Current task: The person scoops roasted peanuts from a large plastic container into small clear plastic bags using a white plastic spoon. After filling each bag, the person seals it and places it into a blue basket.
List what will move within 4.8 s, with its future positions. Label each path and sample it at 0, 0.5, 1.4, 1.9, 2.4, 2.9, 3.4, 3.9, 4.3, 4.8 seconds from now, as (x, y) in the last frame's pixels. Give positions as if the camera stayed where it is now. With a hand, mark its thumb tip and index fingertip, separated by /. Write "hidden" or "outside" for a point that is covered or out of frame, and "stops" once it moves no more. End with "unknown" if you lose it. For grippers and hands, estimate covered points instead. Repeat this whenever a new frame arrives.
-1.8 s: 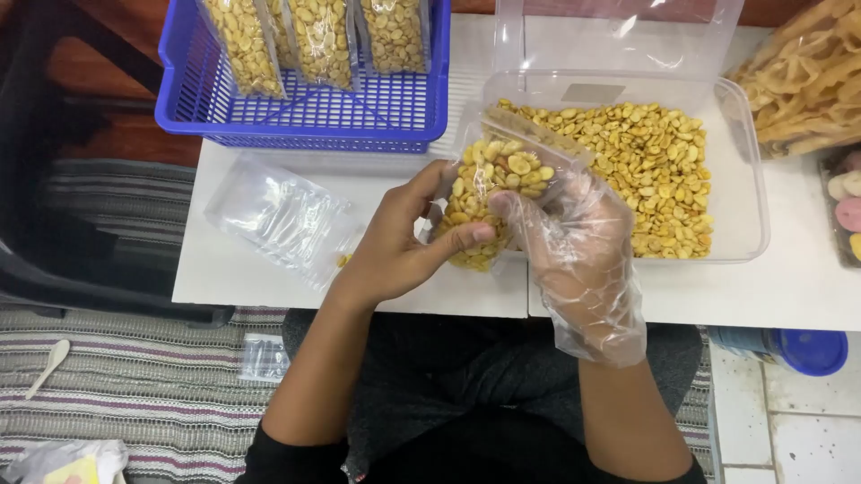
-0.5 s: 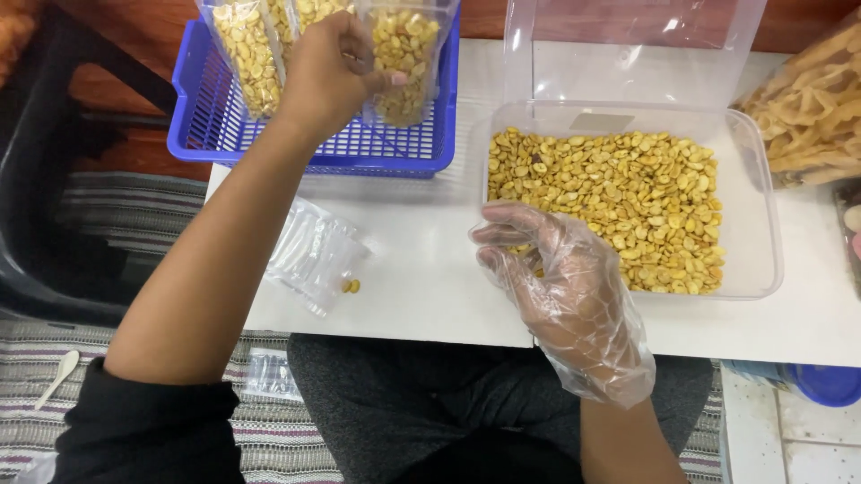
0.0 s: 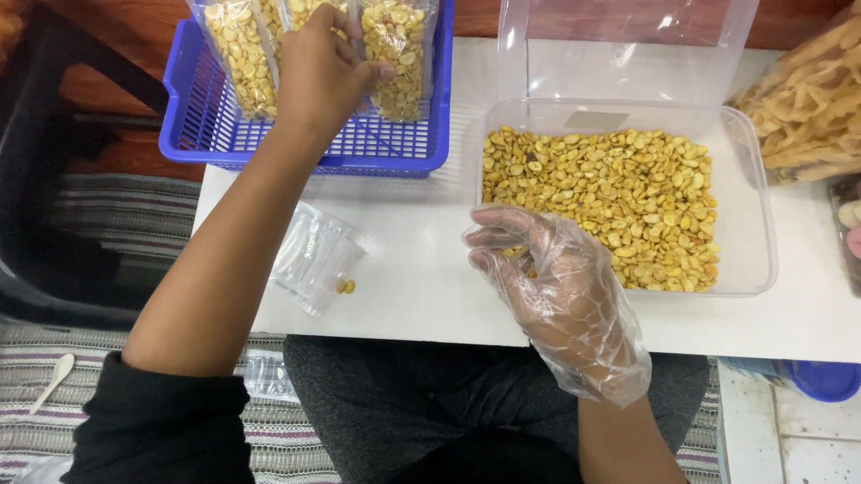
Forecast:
clear bag full of peanuts: (396, 56) (395, 59) (410, 76) stops
small clear zip bag: hidden hidden (280, 238) (284, 240) (490, 208) (484, 200) (482, 204) (481, 208) (476, 219) (491, 222)
left hand: (393, 68)/(355, 44) (390, 64)/(329, 14) (289, 274)/(286, 258) (286, 254)/(280, 246) (495, 257)/(497, 241) (517, 253)/(507, 234) (507, 234)/(506, 238) (505, 237)/(500, 247) (497, 248)/(494, 265) (496, 262)/(484, 277)
right hand: (476, 253)/(474, 215) (484, 252)/(479, 222) (488, 253)/(486, 225) (488, 254)/(489, 223) (506, 256)/(535, 183) (521, 264)/(510, 208) (496, 252)/(484, 218) (500, 253)/(498, 228) (510, 236)/(499, 219) (499, 242)/(493, 210)

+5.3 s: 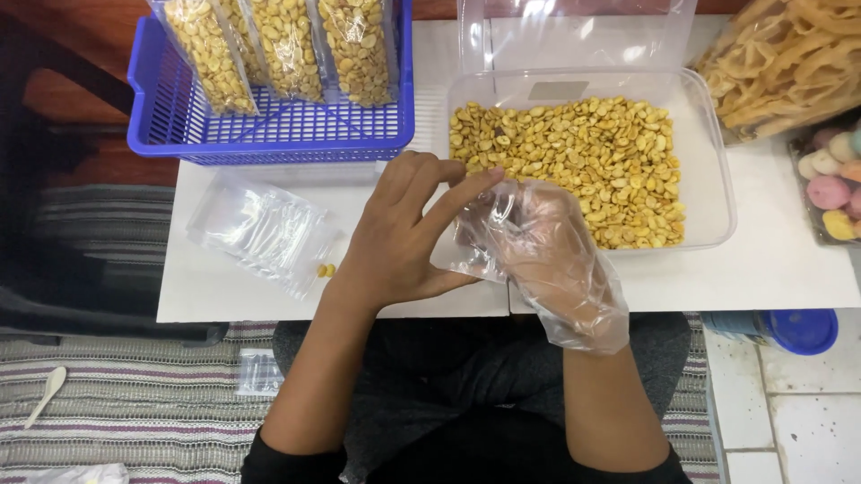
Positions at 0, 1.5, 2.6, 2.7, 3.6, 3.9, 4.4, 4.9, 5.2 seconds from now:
small clear zip bag: (474, 231) (474, 228) (461, 189) (464, 193) (475, 208) (474, 220) (466, 219) (470, 228) (465, 219)
left hand: (490, 280)/(493, 173) (503, 280)/(486, 183) (487, 204)/(454, 217) (470, 201)/(451, 215) (515, 271)/(498, 146) (491, 273)/(496, 158) (504, 286)/(492, 162) (499, 270)/(482, 174) (496, 266)/(473, 165)
right hand: (472, 218)/(460, 201) (459, 233)/(446, 165) (488, 221)/(492, 243) (485, 232)/(485, 238) (485, 212)/(466, 191) (489, 244)/(494, 230) (464, 217)/(461, 210) (473, 206)/(460, 185) (546, 200)/(542, 166)

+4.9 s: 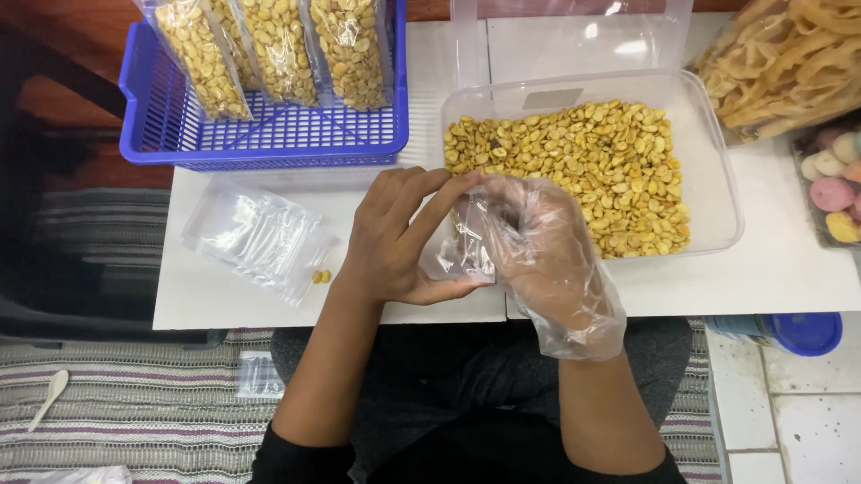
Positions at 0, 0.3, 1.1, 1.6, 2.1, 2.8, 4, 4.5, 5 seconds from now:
small clear zip bag: (460, 235) (455, 225) (452, 217) (451, 218) (448, 216) (475, 209) (463, 217) (467, 200) (451, 209)
white plastic spoon: hidden (524, 224) (536, 164) (502, 186) (540, 179) (515, 183) (468, 202) (488, 180) (469, 201)
left hand: (490, 277)/(471, 180) (487, 272)/(461, 171) (485, 263)/(465, 166) (485, 263)/(465, 162) (483, 250)/(469, 165) (514, 248)/(487, 142) (499, 254)/(436, 160) (499, 248)/(424, 129) (493, 248)/(442, 130)
right hand: (462, 213)/(449, 192) (537, 205)/(532, 170) (614, 195)/(573, 161) (562, 149)/(535, 153) (559, 170)/(559, 171) (620, 166)/(538, 173) (480, 203)/(469, 197) (526, 175)/(505, 173) (545, 202)/(489, 174)

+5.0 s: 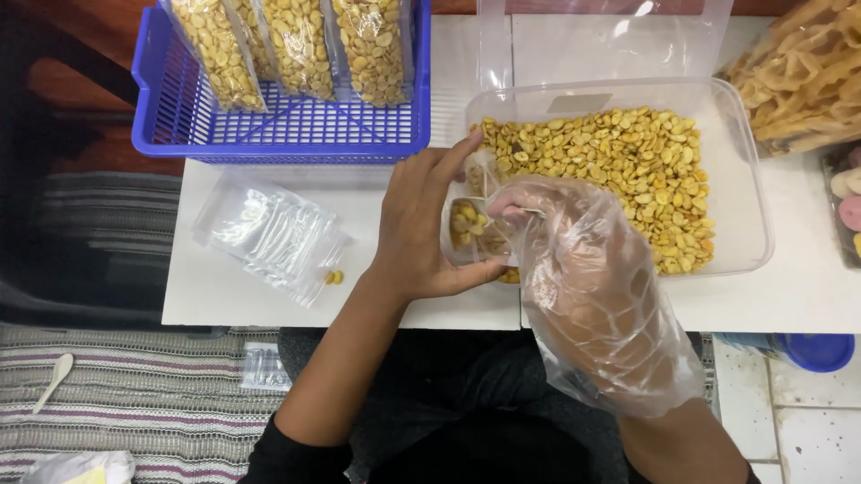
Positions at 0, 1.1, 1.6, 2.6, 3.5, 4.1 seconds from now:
white plastic spoon: (500, 215) (618, 170) (615, 146) (593, 171) (575, 181) (685, 183)
left hand: (517, 259)/(472, 137) (507, 253)/(482, 157) (505, 258)/(487, 161) (513, 240)/(496, 155) (493, 246)/(483, 149) (490, 267)/(499, 172)
right hand: (584, 222)/(520, 185) (644, 160)/(630, 171) (638, 151)/(624, 145) (630, 152)/(618, 151) (632, 158)/(600, 169) (731, 186)/(710, 182)

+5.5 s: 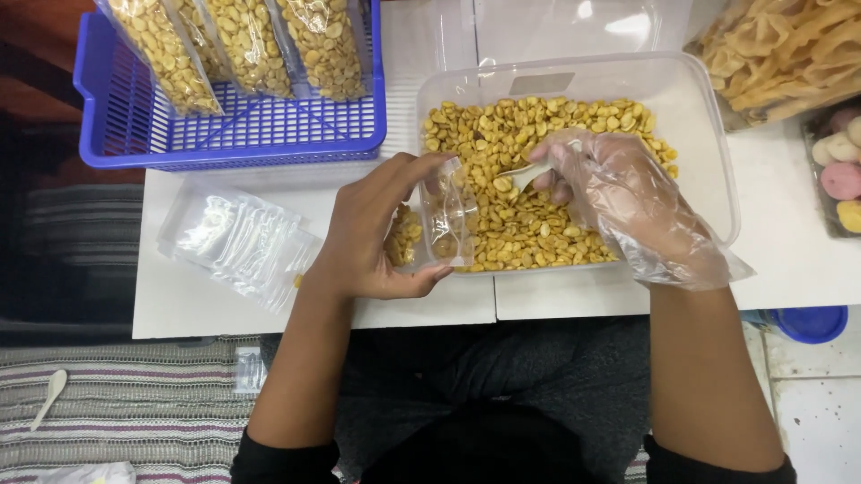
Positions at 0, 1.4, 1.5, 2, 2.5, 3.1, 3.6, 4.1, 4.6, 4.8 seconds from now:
small clear zip bag: (432, 222) (440, 201) (433, 213) (428, 208) (416, 219) (432, 219) stops
white plastic spoon: (534, 171) (467, 200) (455, 204) (482, 210) (456, 205) (557, 157) (511, 188) (537, 170) (540, 173) (511, 181)
left hand: (454, 262)/(448, 164) (475, 244)/(451, 132) (479, 256)/(452, 137) (474, 243)/(426, 135) (451, 265)/(433, 145) (460, 252)/(440, 146) (461, 252)/(445, 148) (475, 275)/(447, 157) (479, 262)/(446, 159) (482, 262)/(440, 147)
right hand: (552, 152)/(532, 162) (488, 197)/(470, 204) (484, 201)/(464, 203) (509, 198)/(495, 172) (500, 206)/(496, 153) (605, 136)/(578, 144) (524, 167)/(505, 181) (571, 139)/(553, 149) (595, 138)/(576, 143) (562, 152)/(529, 162)

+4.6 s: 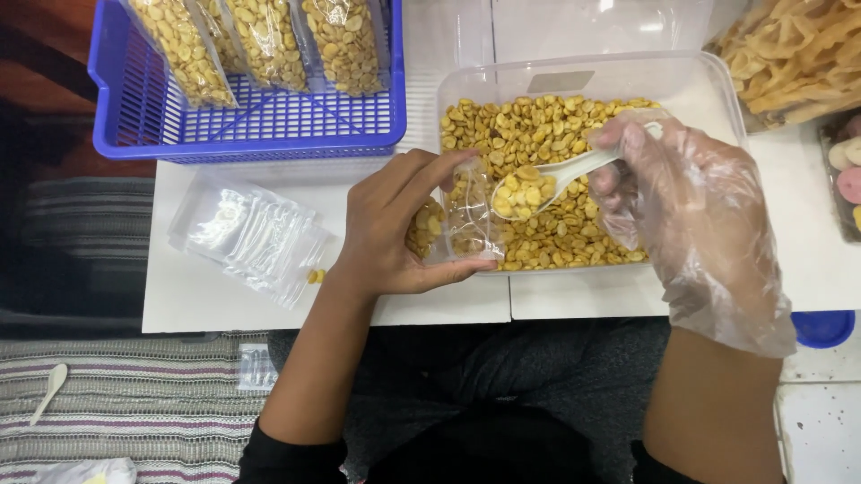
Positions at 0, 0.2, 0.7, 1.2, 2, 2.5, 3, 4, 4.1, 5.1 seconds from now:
white plastic spoon: (565, 172) (537, 180) (509, 179) (466, 211) (540, 184) (566, 195) (547, 186) (554, 176) (542, 179) (485, 212)
left hand: (502, 260)/(473, 156) (503, 261)/(467, 144) (496, 253)/(443, 124) (496, 263)/(454, 138) (502, 265)/(459, 140) (498, 265)/(465, 141) (500, 267)/(469, 144) (502, 271)/(469, 147) (504, 271)/(470, 147) (496, 270)/(458, 143)
right hand: (624, 138)/(603, 143) (590, 151)/(556, 161) (494, 192)/(466, 199) (490, 191)/(462, 205) (609, 156)/(583, 170) (589, 170)/(568, 186) (567, 171)/(545, 174) (606, 145)/(583, 147) (591, 152)/(566, 153) (502, 211)/(487, 206)

